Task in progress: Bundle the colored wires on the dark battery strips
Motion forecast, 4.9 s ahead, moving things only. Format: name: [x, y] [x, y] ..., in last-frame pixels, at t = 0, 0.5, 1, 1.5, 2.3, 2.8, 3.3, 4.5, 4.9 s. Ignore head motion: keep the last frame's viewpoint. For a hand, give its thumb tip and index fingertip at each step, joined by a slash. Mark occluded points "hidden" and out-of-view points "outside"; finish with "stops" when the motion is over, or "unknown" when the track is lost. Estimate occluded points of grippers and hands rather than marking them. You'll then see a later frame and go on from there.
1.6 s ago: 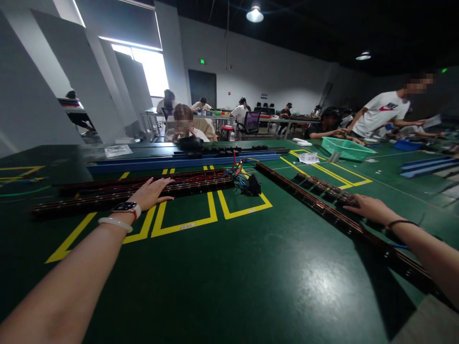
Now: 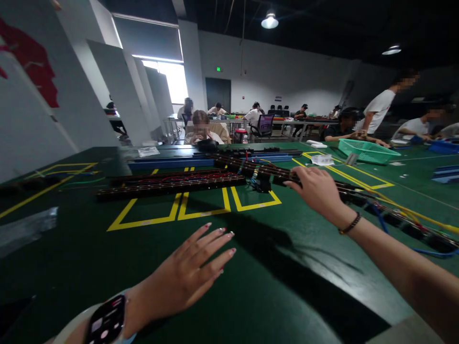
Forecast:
dark battery strip with colored wires: [290, 179] [155, 240] [138, 243] stops
left hand: [211, 271]/[233, 254] [241, 333]/[247, 312] [273, 307]/[264, 322] [241, 238]/[246, 250] [236, 231]/[243, 238] [228, 225]/[238, 228] [232, 230]/[238, 234] [232, 231]/[241, 235] [231, 230]/[239, 231]
right hand: [285, 183]/[292, 176] [170, 242]/[176, 229] [181, 223]/[175, 205] [233, 217]/[232, 220] [233, 234]/[244, 236] [231, 233]/[235, 237] [234, 234]/[242, 237] [233, 236]/[244, 240] [231, 234]/[241, 234]

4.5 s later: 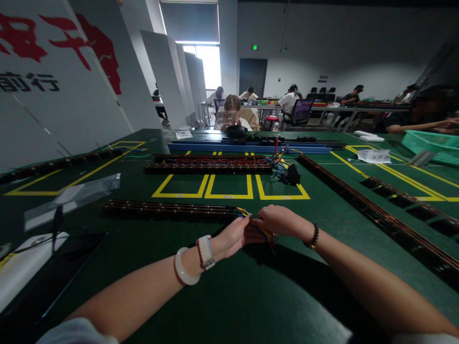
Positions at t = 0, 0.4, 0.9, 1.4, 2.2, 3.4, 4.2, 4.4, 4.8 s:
left hand: [253, 217]/[261, 222] [252, 215]/[260, 218] [250, 216]/[257, 217] [250, 215]/[255, 220] [251, 216]/[259, 223] [253, 215]/[256, 226] [252, 229]/[246, 244] [252, 228]/[249, 243] [253, 231]/[251, 241]
right hand: [253, 222]/[264, 228] [252, 219]/[261, 222] [258, 206]/[264, 210] [256, 201]/[260, 200] [268, 208]/[269, 213] [256, 210]/[255, 210] [255, 207]/[253, 208] [251, 203]/[244, 196] [251, 197]/[245, 215]

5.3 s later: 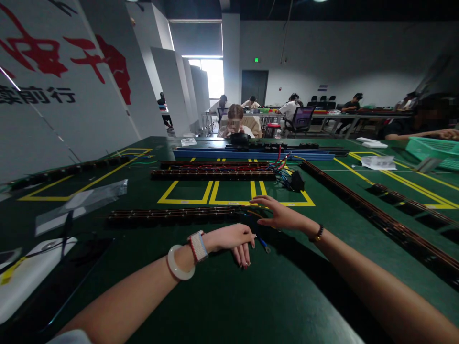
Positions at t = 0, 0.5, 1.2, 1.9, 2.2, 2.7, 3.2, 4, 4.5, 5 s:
left hand: [261, 236]/[255, 248] [257, 232]/[256, 231] [255, 223]/[260, 224] [255, 222]/[260, 229] [254, 223]/[258, 228] [254, 221]/[256, 230] [255, 223]/[258, 230] [259, 228]/[262, 232] [255, 224]/[261, 229] [255, 230]/[248, 244]
right hand: [259, 222]/[250, 204] [258, 228]/[262, 228] [260, 226]/[263, 232] [254, 227]/[261, 226] [260, 235]/[268, 244] [264, 209]/[268, 213] [265, 237]/[255, 243] [220, 202]/[225, 206] [249, 200]/[246, 199] [257, 216]/[255, 219]

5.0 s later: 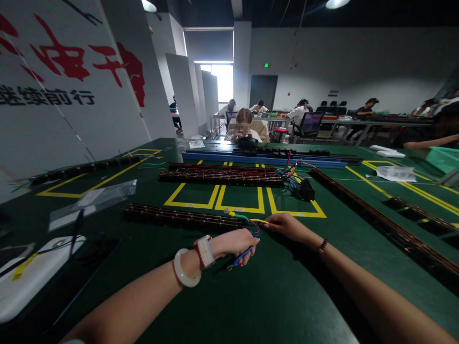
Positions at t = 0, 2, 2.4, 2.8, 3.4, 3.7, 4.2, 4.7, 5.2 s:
left hand: [262, 240]/[254, 255] [266, 229]/[258, 232] [263, 234]/[259, 236] [262, 234]/[259, 235] [264, 231]/[275, 242] [263, 235]/[268, 237] [267, 237]/[272, 240] [266, 236]/[272, 240] [263, 233]/[265, 244]
right hand: [264, 226]/[262, 228] [267, 249]/[264, 236] [259, 247]/[262, 247] [259, 240]/[260, 238] [265, 232]/[267, 242] [264, 236]/[262, 237] [267, 244]/[272, 249] [270, 240]/[281, 252] [275, 217]/[278, 220]

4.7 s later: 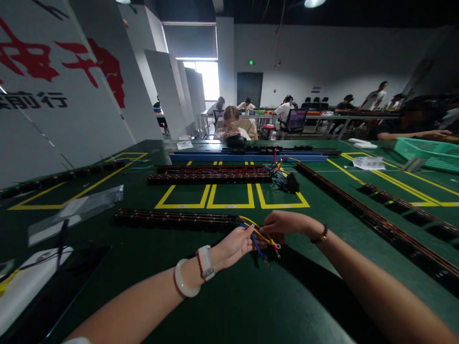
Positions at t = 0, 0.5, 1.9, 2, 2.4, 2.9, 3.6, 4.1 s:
left hand: [256, 228]/[261, 232] [253, 226]/[255, 235] [253, 231]/[259, 235] [253, 233]/[258, 235] [253, 228]/[258, 237] [254, 235]/[241, 250] [254, 242]/[243, 252] [254, 250]/[262, 245]
right hand: [259, 232]/[269, 242] [263, 211]/[267, 213] [221, 208]/[225, 210] [216, 213]/[219, 214] [252, 204]/[248, 202] [257, 220]/[256, 221] [260, 209]/[260, 210] [217, 237]/[204, 228]

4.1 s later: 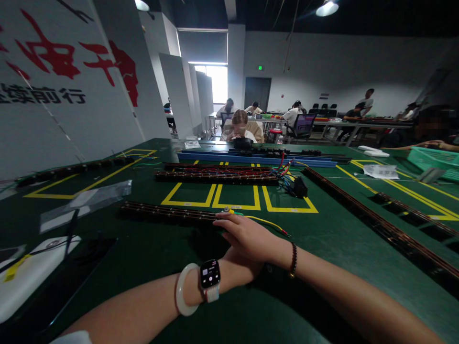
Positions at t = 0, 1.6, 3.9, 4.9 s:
dark battery strip with colored wires: [185, 216] [222, 168] stops
dark battery strip with colored wires: [422, 219] [422, 219] [378, 158] [193, 208]
left hand: [259, 253]/[267, 249] [267, 258]/[262, 257] [269, 257]/[262, 261] [276, 302]/[268, 291]
right hand: [223, 236]/[210, 226] [261, 165]/[266, 159] [406, 177]/[437, 170] [223, 214]/[222, 199]

